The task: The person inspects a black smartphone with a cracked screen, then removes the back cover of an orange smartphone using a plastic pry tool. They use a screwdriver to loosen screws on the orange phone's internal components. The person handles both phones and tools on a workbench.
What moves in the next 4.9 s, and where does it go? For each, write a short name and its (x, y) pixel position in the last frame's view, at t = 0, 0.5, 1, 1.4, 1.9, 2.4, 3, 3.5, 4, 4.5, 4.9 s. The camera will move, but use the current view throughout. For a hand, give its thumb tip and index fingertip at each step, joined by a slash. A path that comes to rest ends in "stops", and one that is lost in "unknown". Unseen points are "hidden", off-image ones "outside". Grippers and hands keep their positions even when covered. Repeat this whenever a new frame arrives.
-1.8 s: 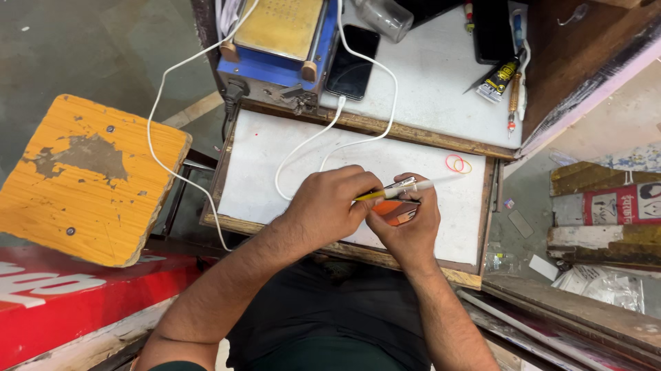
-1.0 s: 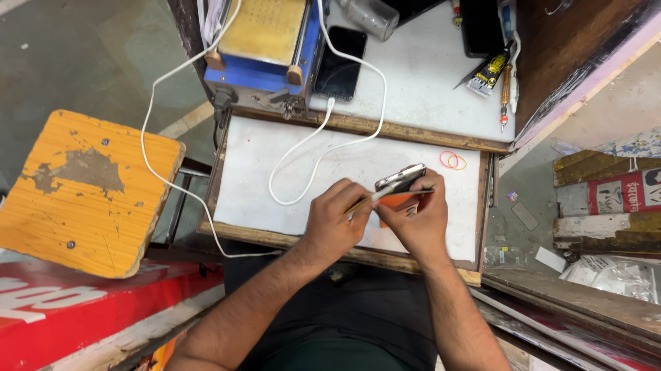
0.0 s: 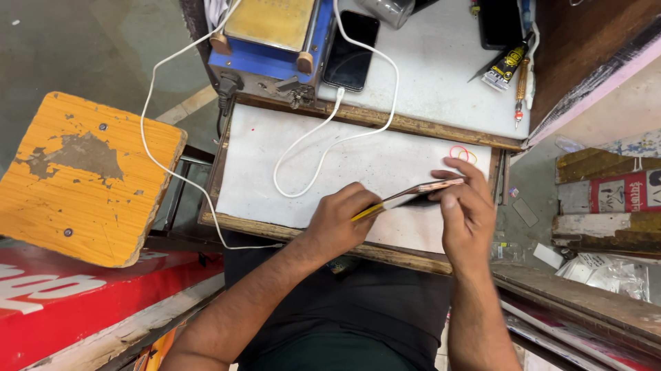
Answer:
orange smartphone body: (421, 191) (436, 177) (421, 174) (402, 175) (394, 176) (389, 178) (377, 187) (375, 188) (379, 189) stops
orange back cover with dark inside: (421, 200) (435, 188) (418, 186) (402, 187) (399, 186) (381, 190) (373, 195) (369, 197) (374, 199) (380, 208) (382, 211)
black and yellow plastic pry card: (384, 205) (405, 191) (388, 190) (408, 221) (367, 201) (340, 192) (333, 197) (319, 201) (324, 212) (335, 219) (335, 217)
left hand: (381, 214)/(380, 205) (386, 203)/(389, 196) (361, 202)/(367, 192) (359, 197)/(369, 189) (349, 197)/(349, 189) (339, 199)/(337, 193) (347, 201)/(338, 192) (339, 204)/(334, 194) (334, 208)/(329, 204) (329, 219)/(328, 205) (309, 209)/(316, 194)
right hand: (443, 192)/(435, 197) (449, 174)/(456, 175) (441, 171)/(440, 179) (422, 179)/(420, 183) (419, 181)/(417, 184) (419, 180)/(417, 182) (393, 198)/(396, 196) (382, 197)/(389, 190) (386, 209)/(383, 197) (393, 224)/(383, 207) (391, 229)/(383, 208)

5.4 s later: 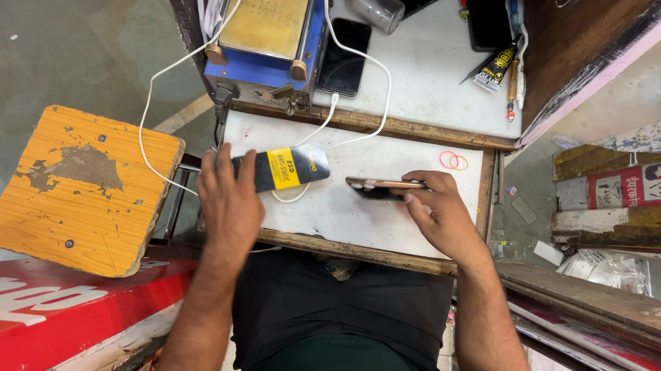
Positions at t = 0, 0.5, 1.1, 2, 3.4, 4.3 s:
orange smartphone body: (387, 184) (411, 178) (395, 173) (371, 211) (358, 204) (357, 204)
orange back cover with dark inside: (382, 194) (402, 185) (380, 171) (375, 195) (362, 176) (361, 174)
black and yellow plastic pry card: (282, 168) (294, 157) (294, 157) (294, 157) (296, 160) (249, 159)
left hand: (247, 191)/(251, 155) (253, 186)/(256, 161) (390, 200)/(362, 154) (354, 199)/(373, 181) (292, 199)/(276, 168) (323, 185)/(312, 159)
right hand: (405, 201)/(396, 193) (433, 197)/(411, 185) (382, 222)/(380, 195) (394, 214)/(414, 175) (383, 213)/(417, 166) (383, 207)/(419, 162)

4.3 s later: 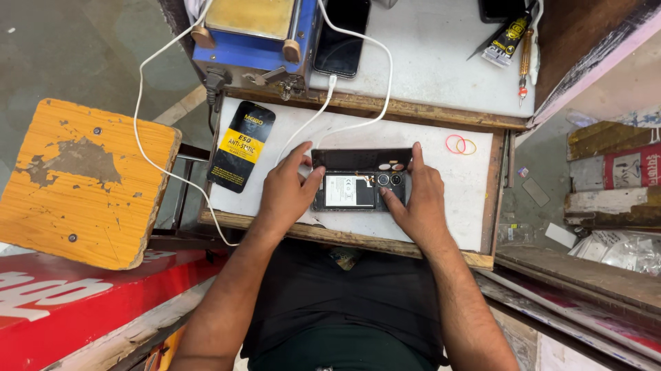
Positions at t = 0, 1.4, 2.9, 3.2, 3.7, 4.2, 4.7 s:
orange smartphone body: (357, 192) (359, 198) (364, 204) (366, 205) (365, 200) stops
left hand: (321, 172)/(309, 145) (329, 162)/(320, 162) (321, 190)/(319, 177) (323, 195)/(319, 173) (340, 220)/(331, 177) (315, 199)/(313, 185) (313, 196)/(314, 189)
right hand: (385, 194)/(422, 146) (403, 174)/(411, 176) (398, 224)/(410, 187) (400, 225)/(411, 184) (397, 230)/(410, 184) (514, 96)/(519, 84) (510, 51)/(523, 34)

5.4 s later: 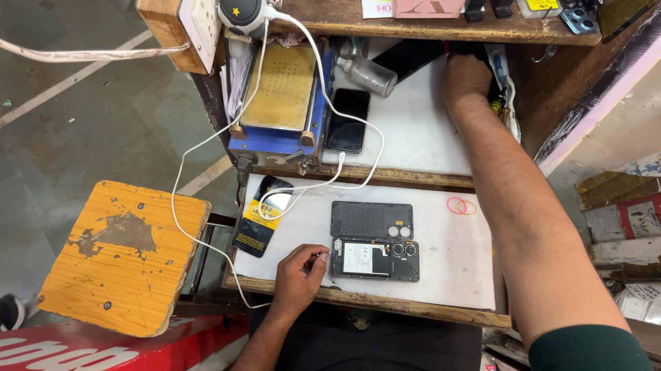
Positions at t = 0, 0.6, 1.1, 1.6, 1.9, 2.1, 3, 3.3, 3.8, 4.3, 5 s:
red precision screwdriver: (447, 48) (419, 175) (306, 255) (319, 242) (338, 252) (335, 242) (329, 238) stops
left hand: (325, 256)/(326, 250) (324, 258)/(322, 242) (309, 256)/(289, 234) (321, 241)/(309, 224) (338, 248)/(338, 235) (342, 242)/(335, 228) (337, 243)/(330, 224) (333, 244)/(327, 223) (328, 243)/(322, 224) (329, 247)/(323, 227) (330, 245)/(329, 222)
right hand: (454, 56)/(448, 55) (422, 210)/(435, 201) (393, 284)/(396, 277) (390, 279)/(391, 273) (389, 280)/(390, 274) (390, 281)/(392, 273) (383, 284)/(385, 275) stops

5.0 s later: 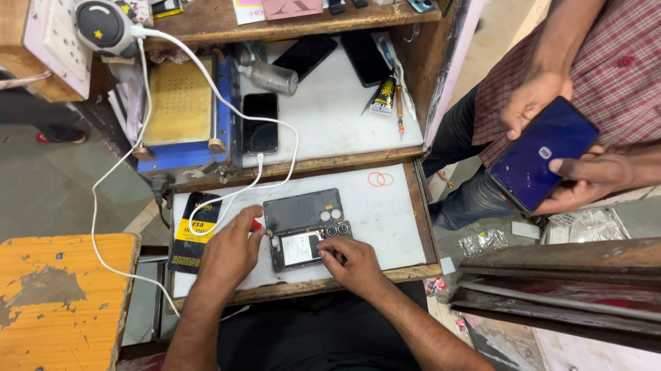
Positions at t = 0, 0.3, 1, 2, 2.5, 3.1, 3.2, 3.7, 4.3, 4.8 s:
red precision screwdriver: (259, 227) (261, 229) (246, 219) (230, 237) (223, 236) (224, 238) (232, 241) (241, 242) (259, 235) (231, 242)
left hand: (265, 231)/(259, 210) (264, 232)/(259, 212) (259, 220)/(231, 194) (242, 235)/(208, 216) (234, 235)/(199, 220) (235, 236)/(200, 219) (243, 238)/(206, 224) (253, 238)/(226, 228) (266, 233)/(252, 212) (242, 238)/(219, 226)
right hand: (322, 254)/(321, 246) (322, 253)/(320, 245) (322, 249)/(321, 242) (279, 242)/(275, 234) (278, 245)/(275, 237) (275, 240)/(272, 234) (276, 234)/(269, 231) (279, 238)/(271, 228) (275, 239)/(274, 229) (278, 244)/(274, 239)

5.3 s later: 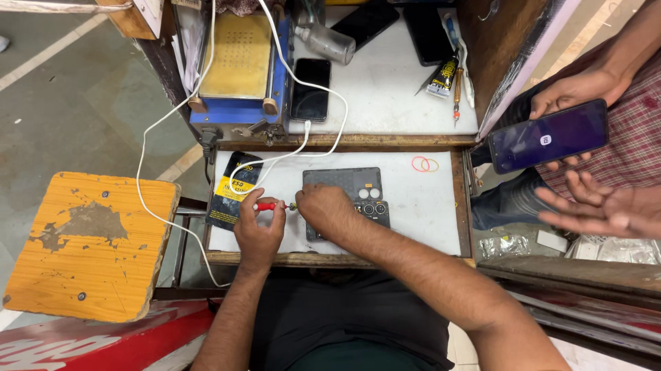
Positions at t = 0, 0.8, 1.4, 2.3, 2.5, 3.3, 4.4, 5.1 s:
red precision screwdriver: (272, 206) (272, 205) (270, 203) (300, 198) (296, 197) (310, 199) (304, 192) (312, 197)
left hand: (282, 205)/(262, 190) (282, 204)/(261, 190) (279, 201)/(258, 186) (309, 199)/(295, 177) (307, 195)/(293, 173) (309, 207)/(313, 184) (310, 196)/(304, 175) (313, 199)/(318, 180)
right hand: (312, 209)/(308, 200) (323, 192)/(324, 188) (310, 206)/(316, 201) (382, 206)/(371, 194) (391, 210)/(381, 202) (392, 208)/(385, 200) (406, 202)/(403, 194) (405, 202)/(402, 195)

